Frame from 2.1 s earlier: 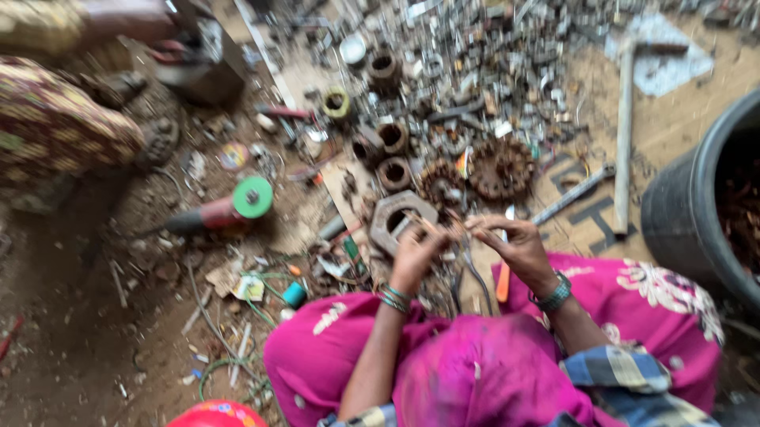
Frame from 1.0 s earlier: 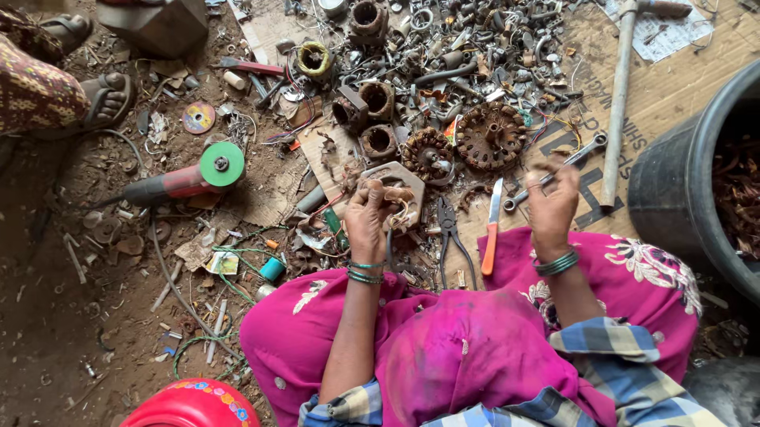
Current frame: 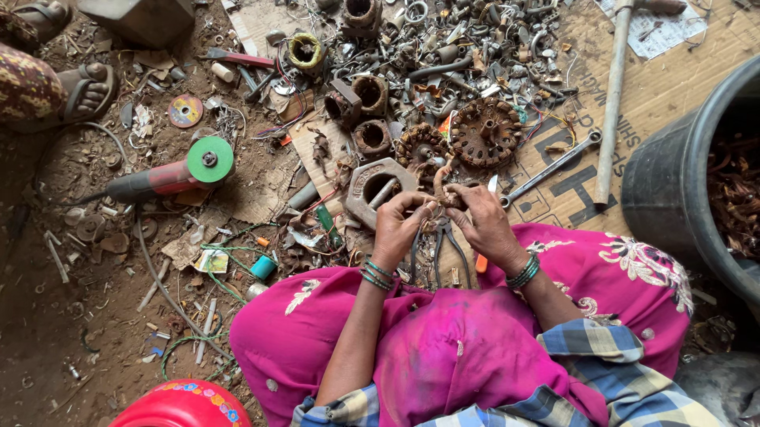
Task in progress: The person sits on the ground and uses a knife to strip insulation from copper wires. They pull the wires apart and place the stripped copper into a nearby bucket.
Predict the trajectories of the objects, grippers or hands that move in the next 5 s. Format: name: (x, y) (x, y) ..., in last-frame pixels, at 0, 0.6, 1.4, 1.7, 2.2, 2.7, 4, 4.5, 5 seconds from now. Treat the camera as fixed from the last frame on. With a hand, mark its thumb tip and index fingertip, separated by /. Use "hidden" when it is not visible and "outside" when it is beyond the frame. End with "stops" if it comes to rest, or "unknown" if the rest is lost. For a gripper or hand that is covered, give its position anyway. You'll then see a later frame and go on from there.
copper wire coil bundle: (442, 190) (456, 178) (418, 189) (418, 194) (459, 185) (441, 213) (447, 216) (467, 248) (469, 242)
left hand: (431, 205)/(434, 201) (400, 187)/(395, 169) (401, 188)/(411, 185) (397, 187)/(413, 188) (413, 192)/(404, 174) (340, 182)/(357, 174) (439, 217)/(454, 222) (463, 211)/(469, 226) (484, 227)/(484, 236)
right hand: (449, 213)/(451, 190) (461, 203)/(455, 200) (418, 204)/(414, 212) (412, 210)/(410, 210) (448, 210)/(459, 205) (446, 226)/(441, 222) (478, 209)/(468, 208) (472, 236)/(465, 227) (465, 228)/(458, 219)

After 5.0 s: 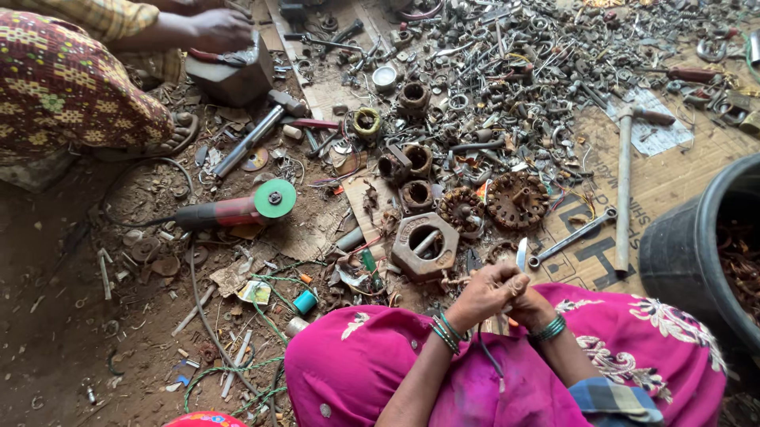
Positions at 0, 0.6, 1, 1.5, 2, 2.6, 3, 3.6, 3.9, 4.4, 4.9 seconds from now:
copper wire coil bundle: (499, 297) (458, 247) (437, 243) (514, 202) (514, 224) (478, 227) (483, 232) (494, 230) (483, 234) (493, 235) (517, 238)
left hand: (521, 278)/(519, 287) (478, 240)/(478, 244) (467, 246)/(468, 253) (402, 255)/(401, 228) (430, 226)/(409, 209) (477, 236)/(476, 223) (477, 235)/(481, 232) (493, 231)/(488, 225) (481, 230)/(473, 228) (474, 228)/(483, 229) (493, 239)/(491, 220)
right hand: (492, 286)/(484, 278) (431, 228)/(446, 235) (415, 218)/(422, 225) (546, 181)/(518, 194) (520, 230)/(509, 219) (538, 206)/(533, 201) (509, 225)/(500, 213) (529, 216)/(522, 214) (501, 244)/(500, 235) (556, 201)/(530, 203) (529, 218)/(513, 223)

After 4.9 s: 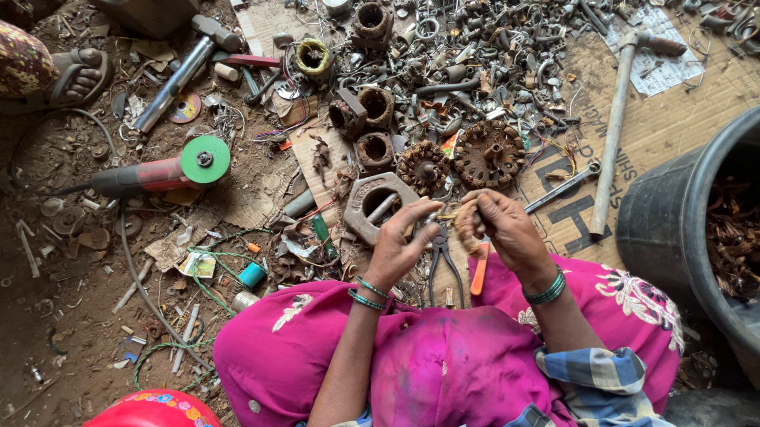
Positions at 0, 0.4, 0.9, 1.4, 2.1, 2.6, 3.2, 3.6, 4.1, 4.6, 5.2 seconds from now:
copper wire coil bundle: (467, 223) (453, 229) (438, 208) (436, 208) (435, 212) (435, 212) (447, 220) (418, 214) (442, 212) (419, 220) (413, 218)
left hand: (437, 227)/(437, 202) (439, 227)/(442, 207) (423, 217)/(419, 205) (430, 220)/(422, 200) (413, 232)/(422, 201) (414, 231)/(425, 201) (417, 231)/(434, 211) (405, 220)/(407, 202) (428, 220)/(434, 211) (407, 210)/(420, 218) (401, 209)/(419, 219)
right hand: (484, 196)/(466, 201) (461, 203)/(443, 216) (445, 222)/(449, 200) (450, 213)/(456, 191) (440, 217)/(446, 213) (441, 219)/(444, 208) (459, 212)/(463, 192) (447, 222)/(442, 218) (474, 206)/(470, 198) (472, 214)/(464, 218) (456, 218)/(455, 226)

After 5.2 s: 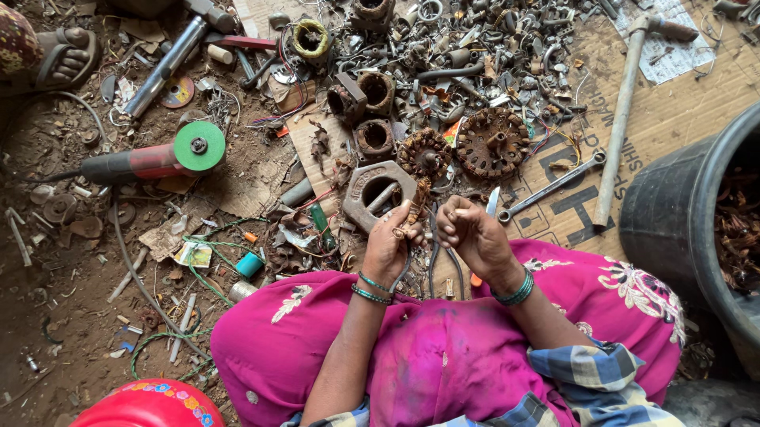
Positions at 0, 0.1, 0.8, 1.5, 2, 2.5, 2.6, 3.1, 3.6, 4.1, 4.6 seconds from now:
copper wire coil bundle: (416, 211) (414, 211) (424, 209) (443, 217) (423, 204) (468, 244) (472, 251) (443, 210) (427, 212) (464, 236) (450, 221)
left hand: (403, 201)/(421, 212) (400, 201)/(418, 210) (403, 199)/(411, 209) (426, 211)/(440, 221) (403, 197)/(412, 209) (451, 230)/(454, 238) (458, 237)/(463, 246) (418, 208)/(433, 213) (407, 201)/(412, 216) (441, 231)/(448, 241) (436, 229)/(436, 223)
right hand: (459, 212)/(458, 220) (454, 216)/(451, 222) (450, 230)/(437, 233) (504, 181)/(500, 189) (477, 204)/(473, 212) (543, 183)/(535, 187) (566, 169)/(561, 173) (452, 228)/(449, 210) (434, 245)/(434, 233) (469, 208)/(469, 199) (467, 199)/(466, 184)

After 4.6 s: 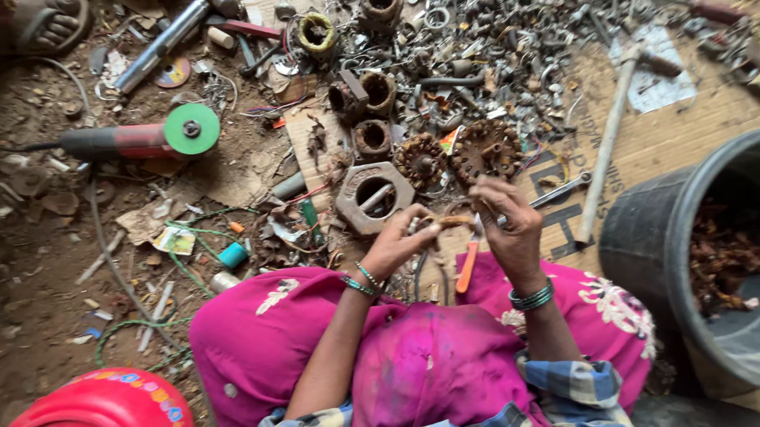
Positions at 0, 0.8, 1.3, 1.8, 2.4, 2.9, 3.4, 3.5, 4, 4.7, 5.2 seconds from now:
copper wire coil bundle: (451, 222) (443, 197) (452, 201) (460, 191) (464, 194) (457, 202) (489, 226) (492, 236) (506, 238) (521, 261) (525, 242)
left hand: (436, 229)/(435, 224) (428, 207)/(433, 199) (438, 216)/(432, 199) (431, 209)/(429, 201) (468, 249)/(475, 237) (470, 239)/(472, 233) (504, 284)/(507, 276) (509, 287)/(513, 279) (503, 274)/(505, 273) (448, 239)/(455, 240) (416, 266)/(425, 234)
right hand: (471, 201)/(472, 186) (473, 204)/(461, 202) (477, 200)/(465, 201) (463, 204)/(467, 196) (475, 200)/(477, 192) (459, 212)/(466, 203) (480, 191)/(470, 193) (483, 188)/(471, 195) (488, 190)/(474, 193) (515, 190)/(496, 194) (552, 180)/(528, 172)

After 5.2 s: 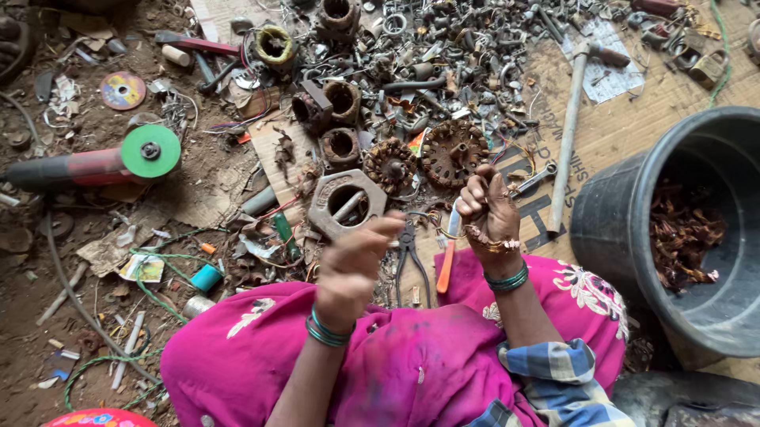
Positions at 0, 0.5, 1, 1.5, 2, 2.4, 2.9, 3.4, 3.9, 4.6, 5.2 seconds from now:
copper wire coil bundle: (487, 240) (466, 251) (461, 233) (415, 206) (423, 203) (427, 204) (440, 212) (443, 215) (448, 219) (420, 218) (453, 186)
left hand: (379, 276)/(385, 243) (440, 250)/(442, 240) (438, 246)/(441, 241) (412, 230)/(413, 228) (411, 228)/(414, 232) (400, 219)/(409, 224) (433, 246)/(437, 241) (429, 239)/(429, 241) (430, 247)/(429, 251) (415, 234)/(422, 253) (416, 243)/(413, 251)
right hand: (506, 177)/(483, 172) (474, 191)/(443, 174) (466, 186)/(432, 175) (445, 198)/(434, 191) (448, 195)/(439, 187) (459, 190)/(448, 181) (445, 197)/(446, 181) (444, 199)/(452, 183) (462, 188)/(468, 179) (423, 198)/(429, 188) (471, 181)/(476, 177)

